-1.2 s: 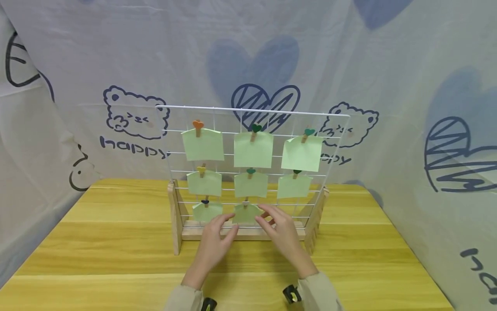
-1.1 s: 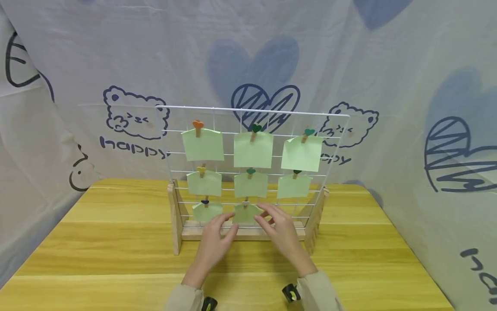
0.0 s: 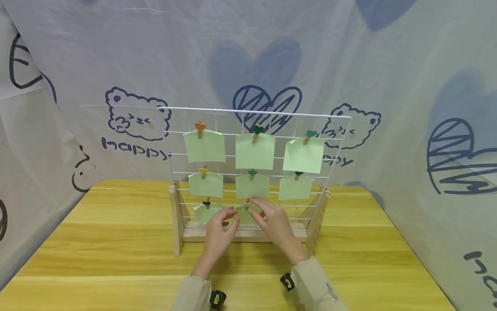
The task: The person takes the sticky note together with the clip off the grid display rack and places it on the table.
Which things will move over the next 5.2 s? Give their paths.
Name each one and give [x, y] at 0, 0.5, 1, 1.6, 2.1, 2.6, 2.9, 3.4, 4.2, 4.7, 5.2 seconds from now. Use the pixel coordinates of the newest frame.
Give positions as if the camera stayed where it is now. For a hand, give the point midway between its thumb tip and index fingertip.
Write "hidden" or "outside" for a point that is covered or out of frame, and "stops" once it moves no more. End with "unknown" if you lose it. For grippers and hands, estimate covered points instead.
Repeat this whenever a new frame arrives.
light green sticky note: [248, 216] [248, 217] [248, 218] [248, 220] [249, 219] [249, 222] [250, 222] [252, 226] [262, 233] [270, 238] [279, 244]
white heart wooden clip: [247, 206] [247, 205] [247, 205] [247, 206] [247, 206] [249, 206] [253, 207] [260, 212] [281, 226] [296, 234] [311, 245]
left hand: [238, 212] [239, 211] [238, 211] [240, 211] [239, 210] [238, 212] [237, 213] [239, 216] [248, 223] [256, 227] [265, 233]
right hand: [247, 203] [246, 202] [245, 200] [244, 202] [245, 202] [247, 202] [252, 202] [260, 207] [278, 221] [292, 228] [307, 236]

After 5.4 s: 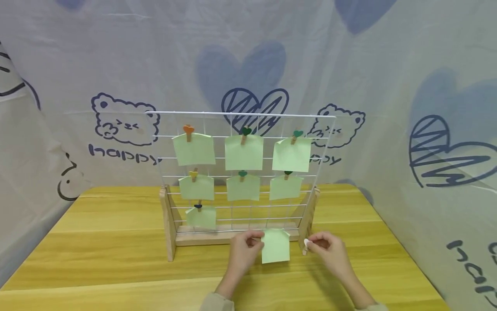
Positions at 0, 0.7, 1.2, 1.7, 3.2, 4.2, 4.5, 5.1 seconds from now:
light green sticky note: [276, 246] [294, 256] [301, 259] [307, 265] [312, 269] [305, 271] stops
white heart wooden clip: [306, 246] [318, 252] [323, 256] [323, 258] [323, 264] stops
left hand: [262, 235] [277, 245] [281, 248] [285, 252] [287, 257] [282, 246] [276, 242] [264, 233]
right hand: [303, 237] [314, 242] [317, 247] [319, 249] [317, 254] [313, 247] [308, 242] [294, 233]

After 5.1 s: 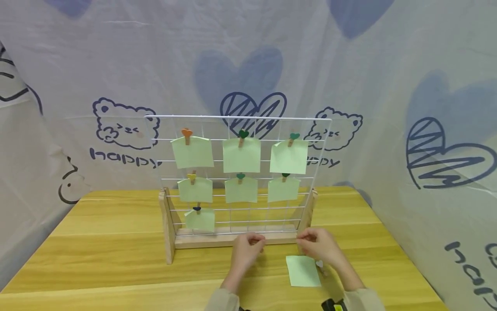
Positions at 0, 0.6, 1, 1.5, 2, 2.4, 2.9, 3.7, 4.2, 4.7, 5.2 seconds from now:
left hand: [263, 236] [247, 230] [233, 227] [218, 224] [206, 222] [198, 220] [189, 218] stops
right hand: [292, 235] [276, 228] [263, 222] [245, 215] [229, 213] [217, 212] [207, 209] [202, 206] [199, 205] stops

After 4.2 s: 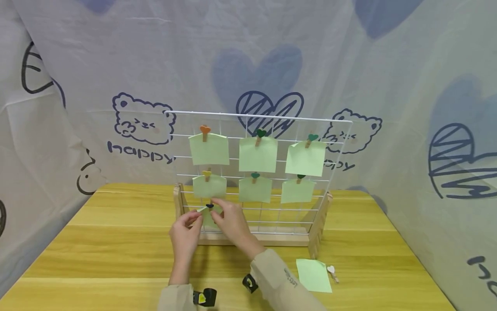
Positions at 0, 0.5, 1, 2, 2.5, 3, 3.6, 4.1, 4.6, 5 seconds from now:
light green sticky note: [210, 219] [209, 219] [209, 219] [210, 220] [210, 220] [210, 222] [212, 224] [213, 227] [215, 228] [217, 229]
blue heart wooden clip: [210, 206] [210, 206] [209, 207] [209, 207] [209, 207] [210, 206] [215, 203] [217, 208] [222, 215] [229, 218]
left hand: [202, 212] [202, 211] [201, 211] [202, 210] [202, 211] [201, 212] [199, 216] [200, 217] [202, 220] [202, 222]
right hand: [212, 203] [211, 202] [210, 201] [209, 203] [209, 202] [208, 203] [214, 201] [217, 205] [221, 209] [228, 213]

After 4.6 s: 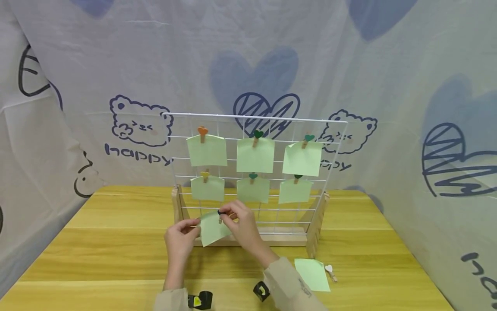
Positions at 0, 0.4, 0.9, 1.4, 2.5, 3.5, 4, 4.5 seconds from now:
light green sticky note: [214, 229] [215, 230] [223, 235] [231, 235] [248, 241] [266, 253] [270, 259] [275, 261]
blue heart wooden clip: [221, 216] [227, 218] [235, 225] [244, 227] [268, 234] [287, 249] [290, 253] [292, 256]
left hand: [201, 221] [201, 223] [209, 225] [215, 227] [234, 230] [251, 240] [256, 245] [261, 247]
right hand: [220, 210] [227, 213] [233, 217] [243, 221] [266, 228] [283, 242] [287, 245] [288, 246]

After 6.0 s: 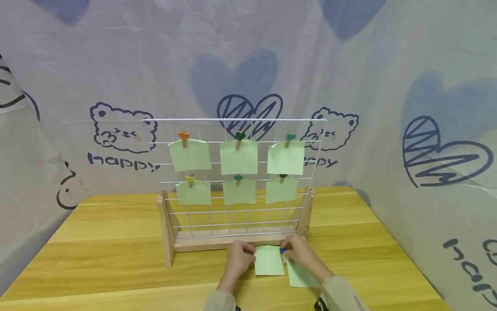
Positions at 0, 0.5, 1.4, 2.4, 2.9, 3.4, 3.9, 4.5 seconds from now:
left hand: [253, 251] [252, 248] [253, 238] [260, 226] [263, 220] [266, 213] [266, 207] [267, 199]
right hand: [279, 247] [279, 247] [278, 234] [281, 218] [285, 211] [286, 201] [288, 194] [287, 187]

